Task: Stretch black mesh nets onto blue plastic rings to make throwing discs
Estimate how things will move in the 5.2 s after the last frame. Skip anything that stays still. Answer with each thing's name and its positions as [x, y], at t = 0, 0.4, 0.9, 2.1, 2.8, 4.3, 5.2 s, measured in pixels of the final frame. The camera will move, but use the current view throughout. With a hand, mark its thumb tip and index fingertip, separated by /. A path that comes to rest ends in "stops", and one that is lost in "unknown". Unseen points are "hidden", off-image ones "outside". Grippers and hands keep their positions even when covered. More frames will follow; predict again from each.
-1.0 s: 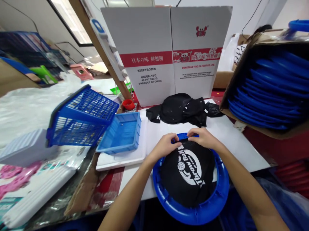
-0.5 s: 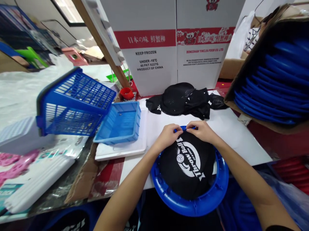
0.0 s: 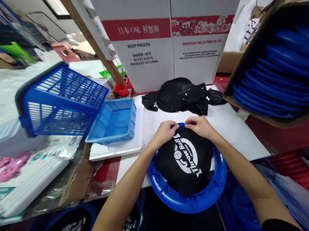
blue plastic ring with black Throw Ball mesh net: [187, 166] [186, 166] [186, 166] [187, 165] [190, 158] [185, 172] [185, 169]
left hand: [177, 126]/[180, 129] [177, 126]/[180, 129] [177, 125]/[179, 130] [176, 129]/[183, 128] [176, 134]/[176, 133] [170, 145]/[169, 144] [163, 137]/[167, 134]
right hand: [185, 125]/[184, 126] [186, 125]/[184, 127] [185, 125]/[183, 125] [185, 125]/[182, 126] [196, 122]/[190, 124] [188, 140]/[189, 139] [187, 133]/[186, 133]

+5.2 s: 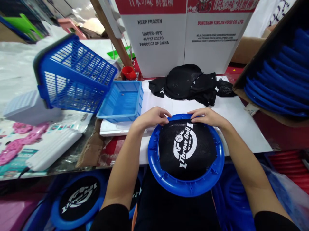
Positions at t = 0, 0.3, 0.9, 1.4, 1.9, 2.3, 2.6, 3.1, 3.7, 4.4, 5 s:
left hand: [167, 122]/[171, 120] [167, 122]/[172, 119] [166, 123]/[172, 116] [165, 123]/[172, 118] [165, 121]/[171, 118] [165, 122]/[171, 118] [165, 122]/[172, 121] [161, 122]/[167, 125] [163, 121]/[168, 124] [176, 121]/[177, 123] [174, 117]/[176, 116]
right hand: [191, 121]/[190, 121] [192, 118]/[191, 121] [191, 117]/[191, 122] [190, 116]/[191, 120] [189, 116]/[191, 119] [189, 116]/[189, 119] [189, 116]/[189, 119] [190, 116]/[189, 120] [190, 117]/[190, 120] [187, 124]/[179, 121] [183, 116]/[182, 119]

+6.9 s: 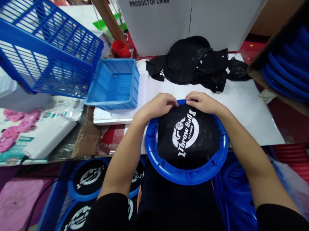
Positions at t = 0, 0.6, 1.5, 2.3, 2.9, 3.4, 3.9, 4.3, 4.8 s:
blue plastic ring with black Throw Ball mesh net: [186, 141] [186, 141] [186, 140] [189, 129] [185, 140] [186, 139] stops
left hand: [171, 105]/[178, 109] [179, 103]/[182, 104] [180, 107]/[181, 107] [180, 103]/[173, 103] [183, 120]/[178, 112] [179, 107]/[177, 108] [177, 105]/[177, 106] [178, 101]/[178, 104] [177, 101]/[177, 104]
right hand: [186, 103]/[187, 105] [183, 104]/[183, 106] [184, 103]/[182, 104] [198, 101]/[197, 97] [199, 115]/[197, 112] [193, 112]/[194, 111] [195, 106]/[197, 107] [195, 104]/[196, 104] [192, 104]/[193, 104]

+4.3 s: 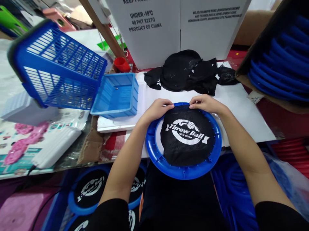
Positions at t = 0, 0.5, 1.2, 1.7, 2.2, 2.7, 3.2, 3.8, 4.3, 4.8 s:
left hand: [174, 106]/[174, 109] [173, 106]/[173, 109] [173, 107]/[173, 109] [172, 107]/[172, 110] [168, 115]/[167, 115] [166, 111]/[166, 114] [176, 115]/[174, 117] [182, 121]/[181, 113] [185, 115]/[185, 111] [181, 111]/[181, 114]
right hand: [188, 108]/[190, 108] [186, 108]/[188, 108] [185, 108]/[187, 107] [185, 108]/[187, 107] [185, 112]/[182, 114] [182, 119]/[177, 116] [182, 118]/[180, 114] [186, 110]/[187, 111] [184, 110]/[186, 111] [188, 109]/[187, 108]

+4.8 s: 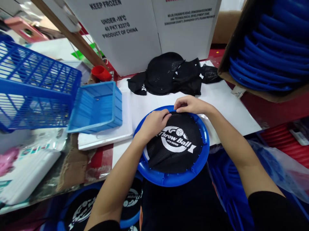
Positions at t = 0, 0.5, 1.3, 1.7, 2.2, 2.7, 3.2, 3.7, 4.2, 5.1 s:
left hand: [170, 114]/[170, 118] [167, 117]/[175, 113] [167, 118]/[176, 112] [166, 119]/[175, 112] [167, 117]/[174, 110] [165, 116]/[172, 109] [167, 117]/[174, 109] [166, 117]/[174, 109] [167, 118]/[176, 111] [165, 129]/[166, 120]
right hand: [176, 112]/[175, 110] [175, 108]/[173, 110] [174, 107]/[172, 111] [174, 108]/[171, 110] [173, 107]/[170, 108] [173, 105]/[171, 107] [174, 105]/[171, 107] [174, 104]/[171, 107] [173, 105]/[170, 108] [180, 120]/[176, 117]

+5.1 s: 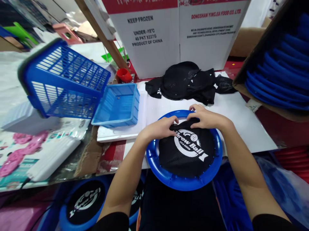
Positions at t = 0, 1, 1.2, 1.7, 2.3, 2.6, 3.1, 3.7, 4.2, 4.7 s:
blue plastic ring with black Throw Ball mesh net: [184, 149] [194, 141] [195, 142] [201, 153] [196, 176] [195, 175] [195, 176] [196, 176] [195, 174] [195, 174]
left hand: [176, 133]/[177, 124] [176, 136]/[173, 131] [176, 130]/[175, 128] [174, 151]/[171, 147] [170, 145]/[173, 147] [169, 141]/[173, 144] [173, 140]/[175, 138] [176, 145]/[176, 145] [171, 140]/[171, 143] [171, 139]/[172, 139]
right hand: [190, 126]/[187, 123] [203, 122]/[199, 113] [190, 129]/[186, 120] [198, 133]/[202, 124] [184, 138]/[181, 137] [183, 137]/[181, 136] [183, 136]/[182, 138] [185, 143]/[181, 143] [183, 132]/[182, 135] [183, 130]/[182, 135]

